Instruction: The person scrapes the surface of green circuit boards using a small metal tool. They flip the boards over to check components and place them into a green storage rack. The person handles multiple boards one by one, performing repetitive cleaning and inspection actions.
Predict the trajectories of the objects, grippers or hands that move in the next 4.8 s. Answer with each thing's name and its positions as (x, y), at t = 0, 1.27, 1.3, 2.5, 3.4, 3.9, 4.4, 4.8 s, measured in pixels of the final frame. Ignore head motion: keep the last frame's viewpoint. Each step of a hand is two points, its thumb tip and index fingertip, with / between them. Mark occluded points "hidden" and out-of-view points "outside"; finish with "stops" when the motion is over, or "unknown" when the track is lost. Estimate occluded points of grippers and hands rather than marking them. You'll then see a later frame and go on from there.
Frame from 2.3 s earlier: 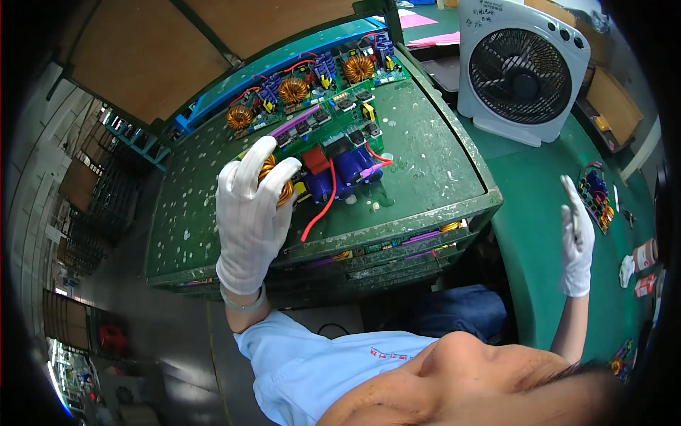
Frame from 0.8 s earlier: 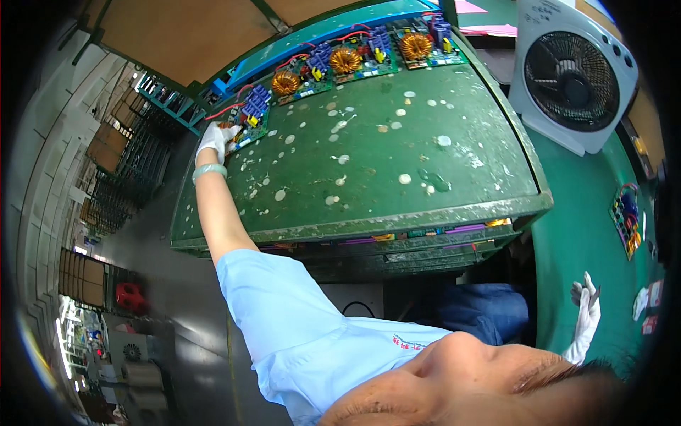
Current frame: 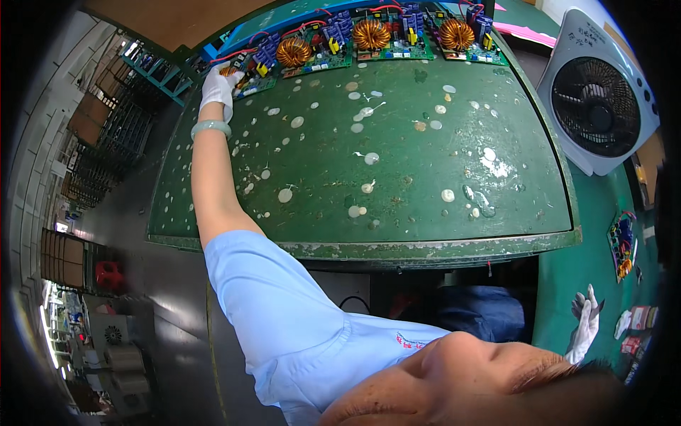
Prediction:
green circuit board with copper coil and blue capacitors: hidden hidden hidden (585, 408) (611, 347) stops
small metal scraper blade: (599, 308) (587, 368) (582, 378) hidden (580, 355) (583, 378) (579, 374) (574, 369)
right hand: (590, 302)/(591, 288) (582, 373)/(587, 360) (581, 375)/(585, 363) (587, 404)/(585, 410) (567, 360)/(575, 352) (582, 366)/(592, 363) (579, 364)/(580, 361) (573, 361)/(567, 360)

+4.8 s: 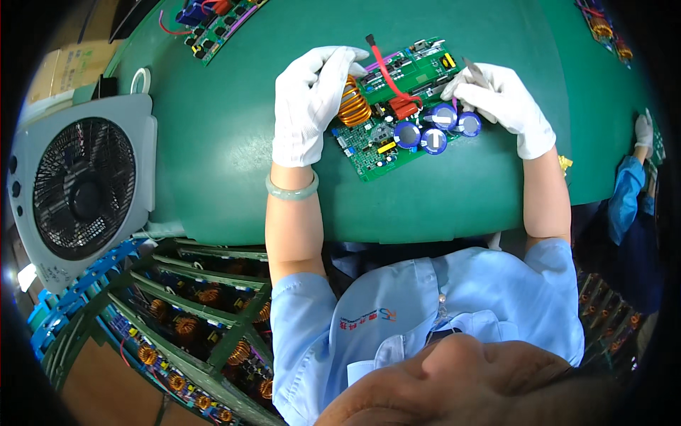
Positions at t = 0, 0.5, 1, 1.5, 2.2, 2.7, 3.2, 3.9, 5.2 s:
green circuit board with copper coil and blue capacitors: (402, 109) (546, 112) hidden (628, 164) (577, 134) (535, 118) (515, 101) (473, 177) (487, 159)
small metal scraper blade: (477, 75) (468, 74) (473, 73) (481, 72) (488, 55) (492, 44) (493, 41) (423, 102) (414, 89)
left hand: (348, 56)/(359, 57) (412, 140)/(432, 100) (351, 88)/(356, 83) (329, 92)/(353, 82) (360, 118)/(330, 77) (375, 123)/(340, 69) (376, 120)/(345, 71) (394, 148)/(389, 102) (403, 140)/(390, 96)
right hand: (454, 90)/(450, 94) (464, 102)/(446, 90) (471, 91)/(444, 80) (481, 87)/(447, 73) (485, 103)/(454, 55) (478, 60)/(458, 44) (474, 53)/(459, 40) (434, 126)/(439, 110) (414, 107)/(416, 96)

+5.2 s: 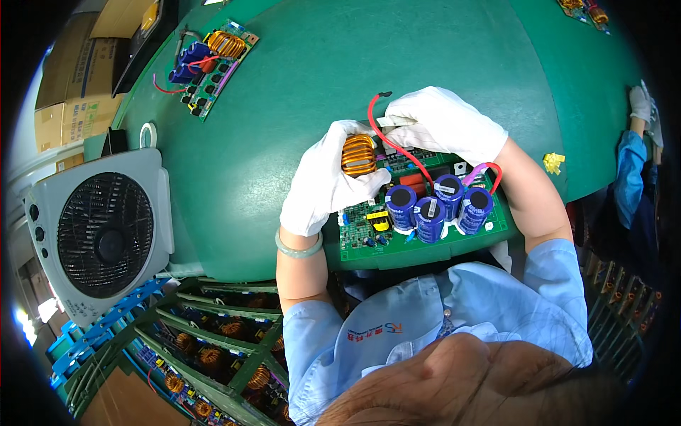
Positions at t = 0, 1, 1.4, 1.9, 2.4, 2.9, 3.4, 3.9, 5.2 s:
green circuit board with copper coil and blue capacitors: (419, 200) (420, 195) (421, 195) (418, 199) (419, 201) (418, 201) (417, 200) (415, 199) (396, 180)
small metal scraper blade: (389, 121) (399, 127) (399, 127) (420, 123) (420, 110) (414, 125) (442, 108) (435, 106) (446, 116)
left hand: (385, 173)/(367, 133) (391, 175)/(366, 135) (391, 175)/(367, 136) (388, 177)/(366, 137) (381, 179)/(366, 136) (387, 174)/(369, 136) (380, 173)/(363, 135) (370, 174)/(362, 135) (365, 145)/(354, 128)
right hand: (391, 140)/(394, 127) (416, 137)/(431, 128) (419, 130)/(421, 127) (430, 156)/(435, 131) (426, 126)/(440, 117) (419, 141)/(447, 129) (445, 134)/(457, 123) (450, 123)/(461, 110) (436, 152)/(461, 136)

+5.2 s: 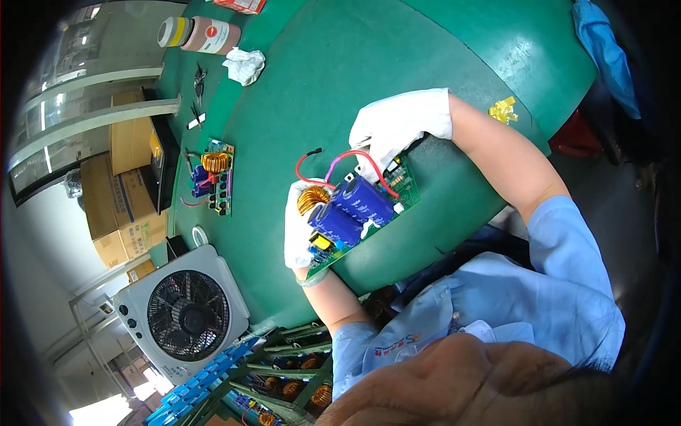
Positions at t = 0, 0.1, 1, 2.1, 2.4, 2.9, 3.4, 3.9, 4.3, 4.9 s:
green circuit board with copper coil and blue capacitors: (356, 213) (358, 213) (345, 174) (349, 174) (351, 169) (341, 171) (301, 164) stops
small metal scraper blade: (362, 146) (362, 144) (352, 54) (352, 67) (350, 68) (364, 23) (355, 63) (354, 64) (355, 65) (362, 68)
left hand: (327, 196)/(321, 184) (326, 198)/(321, 185) (278, 186)/(288, 181) (324, 192)/(310, 181) (336, 194)/(315, 175) (322, 190)/(310, 179) (284, 198)/(293, 173) (286, 196)/(298, 172) (291, 198)/(298, 174) (314, 208)/(298, 182)
right hand: (363, 182)/(389, 151) (368, 181)/(392, 150) (336, 84)/(345, 86) (340, 92)/(345, 94) (336, 96)/(344, 97) (347, 36)/(345, 51) (337, 83)/(332, 97) (337, 86)/(334, 100) (337, 91)/(335, 103) (339, 91)/(337, 108)

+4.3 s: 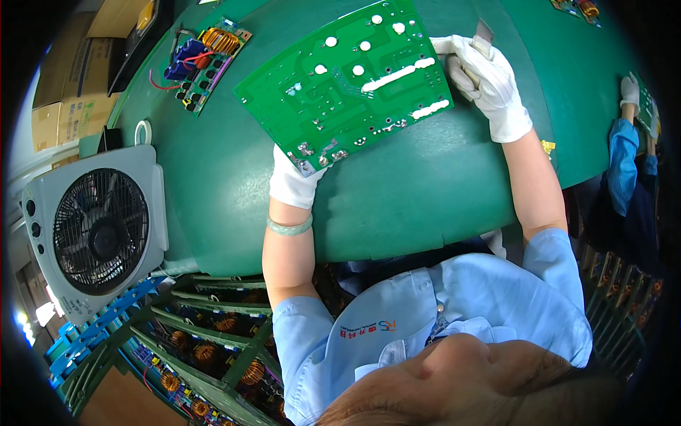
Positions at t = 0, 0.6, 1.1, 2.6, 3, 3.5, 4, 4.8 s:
small metal scraper blade: (483, 36) (485, 42) (485, 41) (466, 35) (443, 52) (404, 84) (399, 85) (380, 150)
left hand: (303, 117)/(321, 95) (334, 139)/(323, 103) (299, 117)/(322, 93) (311, 109)/(333, 98) (311, 109)/(332, 99) (305, 111)/(328, 101) (301, 110)/(329, 95) (308, 113)/(333, 104)
right hand: (453, 41)/(428, 49) (454, 43)/(427, 54) (453, 43)/(429, 51) (442, 40)/(434, 52) (444, 53)/(442, 33) (417, 97)/(422, 77) (415, 98)/(416, 77) (396, 160)/(388, 130)

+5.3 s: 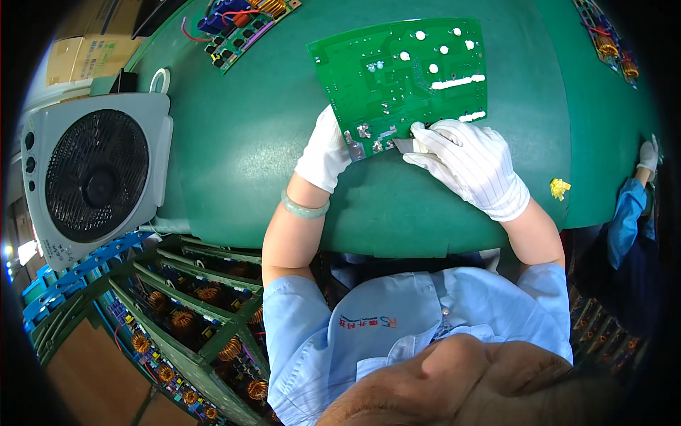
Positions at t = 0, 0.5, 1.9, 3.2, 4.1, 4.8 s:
green circuit board with copper coil and blue capacitors: (404, 83) (404, 84) (409, 68) (394, 70) (397, 81) (402, 86)
small metal scraper blade: (408, 146) (412, 141) hidden (512, 48) (500, 56) (506, 61)
left hand: (351, 91)/(374, 91) (352, 93)/(374, 91) (353, 68)/(377, 72) (318, 69)/(360, 49) (332, 81)/(364, 67) (338, 80)/(370, 66)
right hand: (423, 160)/(423, 131) (424, 160)/(424, 129) (564, 186)/(564, 198) (497, 51)/(499, 36) (495, 73)/(474, 60) (497, 83)/(477, 56)

